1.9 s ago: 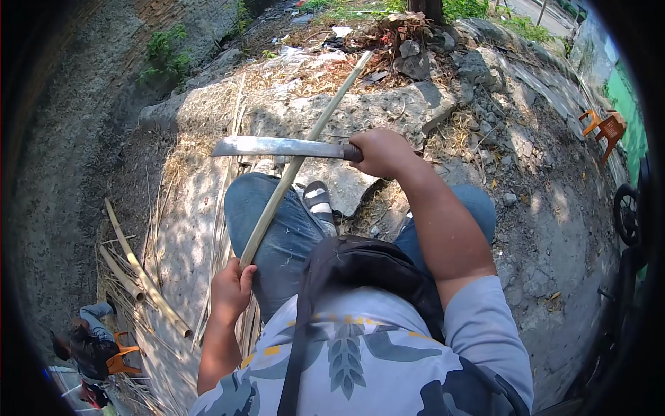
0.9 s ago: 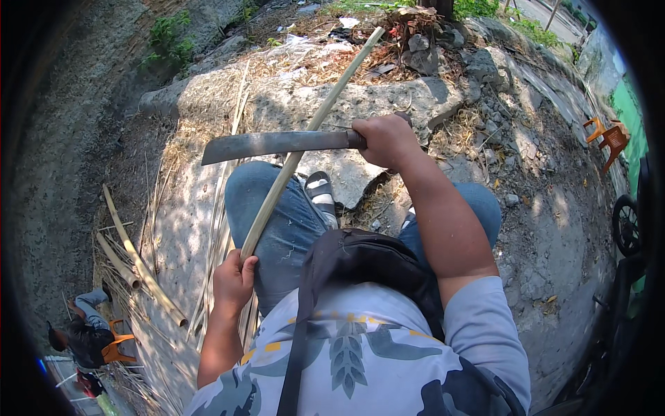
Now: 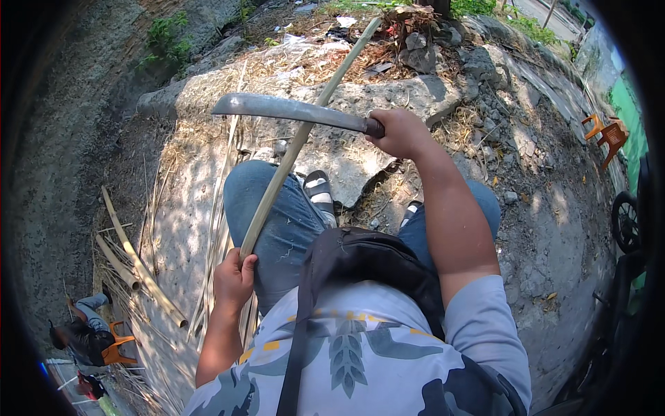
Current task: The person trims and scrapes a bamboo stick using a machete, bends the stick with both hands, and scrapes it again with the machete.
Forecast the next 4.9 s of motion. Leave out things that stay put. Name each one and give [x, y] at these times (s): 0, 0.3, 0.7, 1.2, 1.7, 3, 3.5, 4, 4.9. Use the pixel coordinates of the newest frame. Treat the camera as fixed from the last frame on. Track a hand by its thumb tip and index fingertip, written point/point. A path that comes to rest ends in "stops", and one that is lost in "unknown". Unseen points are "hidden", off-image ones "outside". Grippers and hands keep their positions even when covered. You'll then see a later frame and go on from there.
machete with wooden handle: [308, 112] [309, 111] [314, 100] [291, 163] [324, 91] [331, 88] [315, 95] [327, 91] [339, 95]
long split bamboo stick: [283, 170] [282, 172] [283, 173] [284, 179] [288, 173] [290, 176] [285, 173] [285, 173] [292, 185]
right hand: [371, 138]/[377, 131] [371, 136]/[376, 129] [371, 140]/[373, 130] [352, 160]/[356, 152] [377, 135]/[379, 126] [380, 128]/[389, 122] [365, 138]/[373, 129] [372, 136]/[377, 129] [379, 139]/[386, 132]

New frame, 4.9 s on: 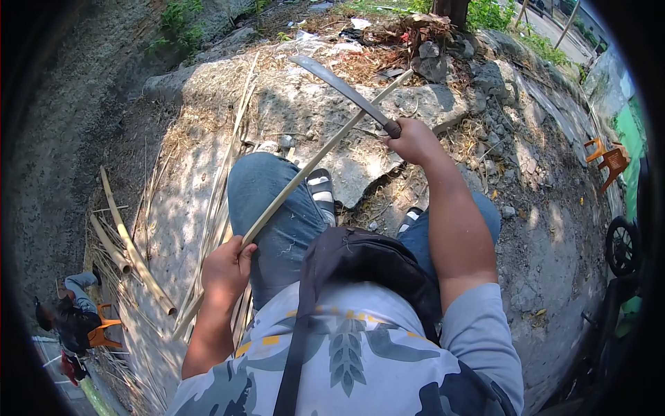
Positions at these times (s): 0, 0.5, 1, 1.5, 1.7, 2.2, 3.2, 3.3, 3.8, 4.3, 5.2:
machete with wooden handle: [351, 95] [325, 110] [375, 68] [318, 126] [421, 73] [343, 74] [332, 107] [368, 80] [310, 140] [415, 77] [426, 69]
long split bamboo stick: [297, 180] [293, 172] [298, 164] [292, 168] [288, 169] [288, 170] [295, 169] [298, 173] [296, 170] [296, 172] [129, 110]
left hand: [253, 246]/[244, 245] [252, 242]/[243, 247] [251, 239]/[242, 246] [233, 253]/[223, 268] [222, 266]/[212, 280] [228, 263]/[216, 277] [231, 256]/[218, 271] [232, 253]/[218, 267] [233, 253]/[219, 268] [231, 258]/[219, 273] [155, 193]/[169, 202]
right hand: [387, 142]/[395, 136] [382, 144]/[391, 135] [385, 124]/[400, 124] [385, 145]/[383, 136] [423, 126]/[429, 124] [391, 125]/[396, 118] [393, 138]/[393, 130] [401, 140]/[401, 133] [372, 153]/[366, 143] [417, 129]/[423, 132] [406, 109]/[411, 110]

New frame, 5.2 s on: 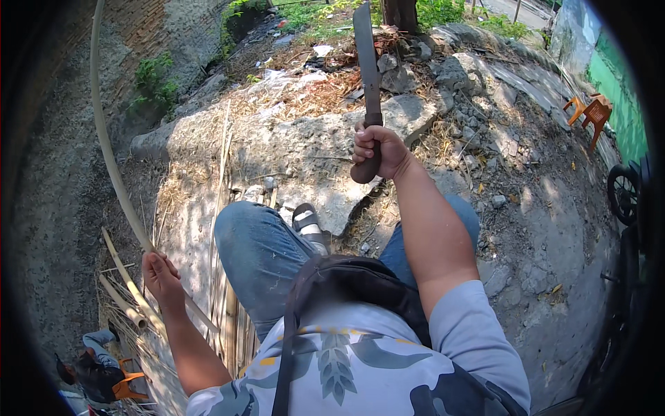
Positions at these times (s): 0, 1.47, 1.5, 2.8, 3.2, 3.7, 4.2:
machete with wooden handle: [371, 88] [286, 88] [284, 90] [270, 134] [279, 161] [267, 196] [273, 188]
long split bamboo stick: [116, 182] [190, 124] [190, 125] [179, 203] [228, 239] [260, 213] [260, 208]
left hand: [152, 252]/[166, 258] [215, 129]/[229, 123] [219, 132]/[232, 126] [156, 215]/[112, 209] [177, 274]/[163, 278] [226, 287]/[230, 304] [234, 281]/[237, 296]
right hand: [360, 132]/[365, 133] [321, 150]/[325, 136] [321, 152]/[324, 138] [321, 180]/[325, 173] [341, 180]/[340, 171] [325, 195]/[326, 187] [335, 187]/[334, 179]

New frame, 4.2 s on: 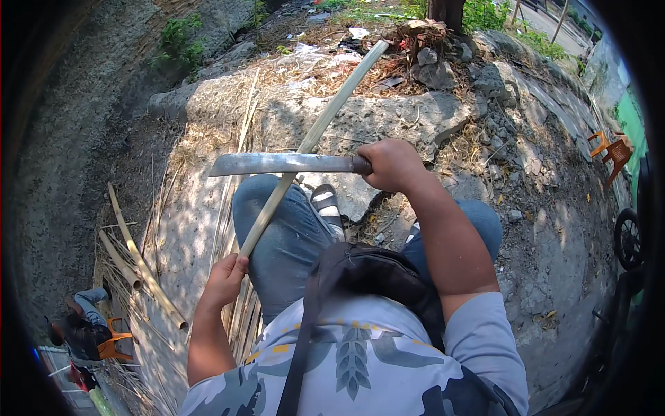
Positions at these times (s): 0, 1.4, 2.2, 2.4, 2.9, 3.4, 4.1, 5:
machete with wooden handle: [303, 163] [344, 102] [300, 164] [291, 187] [327, 110] [317, 127] [307, 154] [308, 149]
right hand: [369, 172]/[369, 164] [389, 154]/[390, 146] [361, 178]/[360, 171] [353, 187]/[353, 178] [372, 161]/[373, 150] [371, 162]/[375, 154] [368, 174]/[372, 164] [368, 170]/[369, 163]

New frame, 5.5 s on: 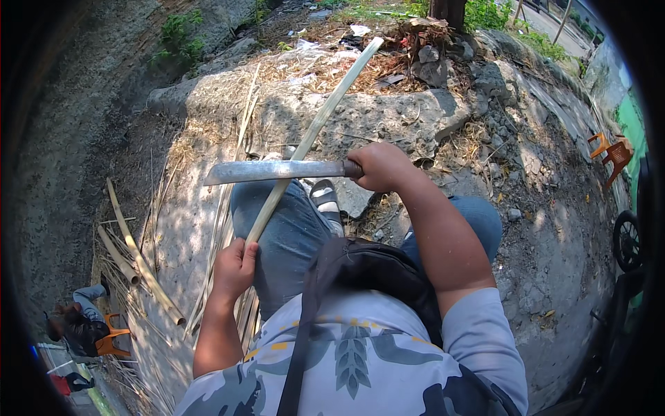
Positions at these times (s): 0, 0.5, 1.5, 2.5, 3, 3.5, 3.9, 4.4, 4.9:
machete with wooden handle: [297, 170] [306, 150] [299, 172] [327, 111] [292, 174] [309, 136] [296, 169] [319, 121] [296, 174]
long split bamboo stick: [283, 182] [287, 173] [279, 185] [287, 171] [278, 187] [286, 171] [279, 182] [285, 173] [289, 163]
right hand: [360, 178]/[358, 170] [363, 170]/[367, 162] [360, 179]/[360, 170] [371, 154]/[383, 147] [349, 181]/[353, 169] [362, 166]/[370, 158] [352, 181]/[360, 169] [365, 160]/[377, 152] [347, 180]/[356, 165]

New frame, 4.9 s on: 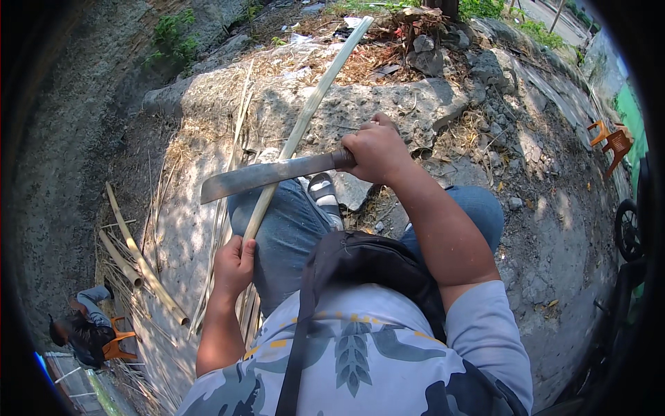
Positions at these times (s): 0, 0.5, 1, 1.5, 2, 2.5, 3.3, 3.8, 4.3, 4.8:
machete with wooden handle: [291, 168] [305, 118] [291, 163] [303, 130] [309, 117] [285, 169] [290, 160] [305, 121] [319, 104] [289, 165]
long split bamboo stick: [285, 157] [280, 166] [274, 177] [280, 164] [281, 165] [273, 183] [274, 176] [276, 165] [278, 164] [272, 179]
right hand: [343, 172]/[352, 157] [350, 147]/[373, 140] [342, 168]/[358, 154] [356, 152]/[368, 143] [361, 145]/[372, 138] [345, 169]/[350, 159] [351, 167]/[357, 156] [361, 150]/[370, 142] [368, 145]/[381, 137] [346, 172]/[355, 159]

